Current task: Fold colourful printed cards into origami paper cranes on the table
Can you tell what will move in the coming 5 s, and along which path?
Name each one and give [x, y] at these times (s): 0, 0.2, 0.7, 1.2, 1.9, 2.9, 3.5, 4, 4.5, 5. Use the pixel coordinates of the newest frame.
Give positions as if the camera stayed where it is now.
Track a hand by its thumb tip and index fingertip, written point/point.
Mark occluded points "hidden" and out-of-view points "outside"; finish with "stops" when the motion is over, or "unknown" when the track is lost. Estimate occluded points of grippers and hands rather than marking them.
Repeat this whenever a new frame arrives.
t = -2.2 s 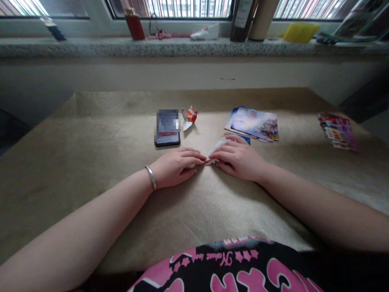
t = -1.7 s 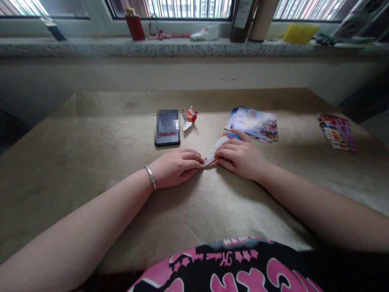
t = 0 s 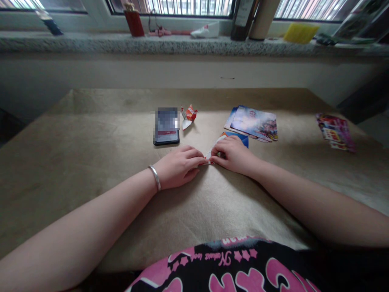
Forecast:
left hand: [198, 168]/[209, 164] [200, 169]/[210, 165] [200, 171]/[205, 168] [191, 171]/[201, 171] [198, 169]/[210, 166] [198, 169]/[206, 167] [196, 169]/[203, 170] [197, 170]/[204, 168] [196, 169]/[203, 170] [193, 169]/[201, 171]
right hand: [211, 159]/[214, 159] [210, 159]/[213, 159] [210, 158]/[214, 158] [210, 159]/[214, 159] [211, 159]/[215, 158] [212, 166]/[207, 166] [212, 167]/[205, 166] [216, 165]/[207, 166] [221, 162]/[213, 166] [227, 160]/[218, 165]

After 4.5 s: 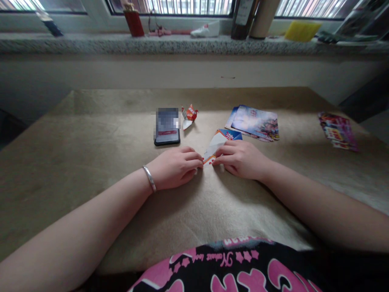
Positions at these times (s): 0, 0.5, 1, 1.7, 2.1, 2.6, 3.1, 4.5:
blue printed origami paper: [221, 144] [221, 145] [222, 145] [223, 145] [223, 145] [224, 146] [224, 146] [213, 159]
left hand: [196, 169]/[203, 170] [193, 169]/[201, 171] [192, 169]/[200, 172] [191, 169]/[199, 172] [191, 169]/[199, 173] [191, 169]/[198, 173] [191, 167]/[199, 173] [202, 171]/[210, 165]
right hand: [221, 162]/[213, 166] [227, 160]/[218, 165] [228, 161]/[222, 163] [238, 156]/[232, 161] [246, 153]/[236, 160] [252, 151]/[241, 159] [255, 150]/[249, 157] [225, 150]/[219, 145]

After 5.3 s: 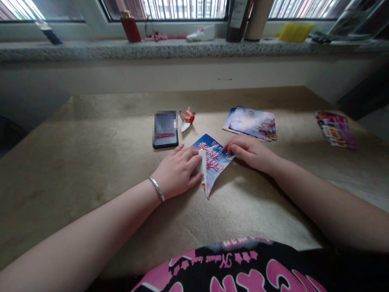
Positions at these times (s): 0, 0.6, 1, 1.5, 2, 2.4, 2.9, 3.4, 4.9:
blue printed origami paper: [211, 161] [211, 164] [214, 163] [213, 161] [213, 156] [210, 148] [210, 148] [211, 145] [205, 153]
left hand: [203, 175]/[202, 161] [200, 172]/[203, 144] [192, 162]/[198, 156] [189, 163]/[188, 163] [186, 162]/[185, 163] [184, 158]/[181, 160] [185, 155]/[187, 155] [185, 154]/[186, 149] [195, 169]/[195, 167]
right hand: [229, 148]/[229, 157] [224, 170]/[215, 157] [229, 163]/[220, 150] [232, 159]/[225, 158] [239, 167]/[232, 162] [235, 156]/[238, 160] [229, 154]/[234, 153] [234, 152]/[237, 153] [224, 169]/[222, 168]

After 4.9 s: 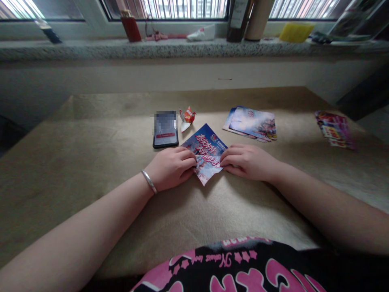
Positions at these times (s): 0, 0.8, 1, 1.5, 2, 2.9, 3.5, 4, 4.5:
left hand: [196, 169]/[196, 167] [198, 174]/[191, 175] [201, 177]/[195, 174] [198, 162]/[194, 169] [195, 162]/[190, 163] [193, 159]/[190, 159] [200, 170]/[199, 164] stops
right hand: [225, 168]/[222, 168] [225, 166]/[224, 169] [224, 166]/[224, 169] [224, 166]/[223, 168] [222, 163]/[216, 163] [219, 163]/[212, 162] [219, 163]/[211, 160] stops

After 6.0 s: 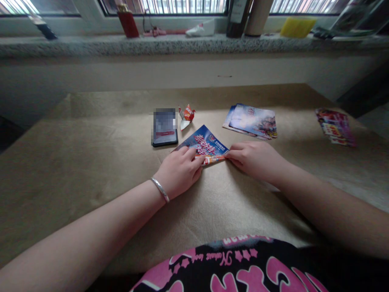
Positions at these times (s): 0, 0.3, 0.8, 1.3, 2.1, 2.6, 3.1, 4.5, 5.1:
left hand: [201, 167]/[204, 161] [202, 167]/[205, 160] [203, 166]/[204, 161] [204, 167]/[204, 161] [203, 168]/[209, 159] [207, 171]/[212, 160] [208, 179]/[211, 160] [206, 182]/[213, 165] [207, 180]/[214, 165]
right hand: [230, 158]/[229, 161] [231, 158]/[231, 160] [228, 159]/[220, 159] [222, 162]/[217, 161] [223, 161]/[218, 161] [223, 161]/[218, 162] [223, 163]/[215, 162] [225, 163]/[216, 165] [238, 158]/[224, 162]

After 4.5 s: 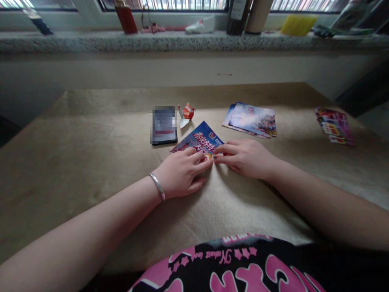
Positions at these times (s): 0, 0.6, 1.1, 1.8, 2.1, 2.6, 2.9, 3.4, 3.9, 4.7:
left hand: [205, 180]/[213, 163] [206, 179]/[214, 163] [205, 179]/[212, 163] [205, 180]/[212, 164] [205, 180]/[212, 164] [206, 179]/[214, 163] [205, 175]/[216, 161] [201, 173]/[212, 163] [198, 172]/[208, 165] [194, 169]/[202, 170]
right hand: [225, 162]/[216, 163] [238, 156]/[224, 161] [246, 152]/[231, 158] [252, 150]/[238, 158] [251, 148]/[241, 156] [228, 162]/[216, 164] [226, 163]/[217, 165] stops

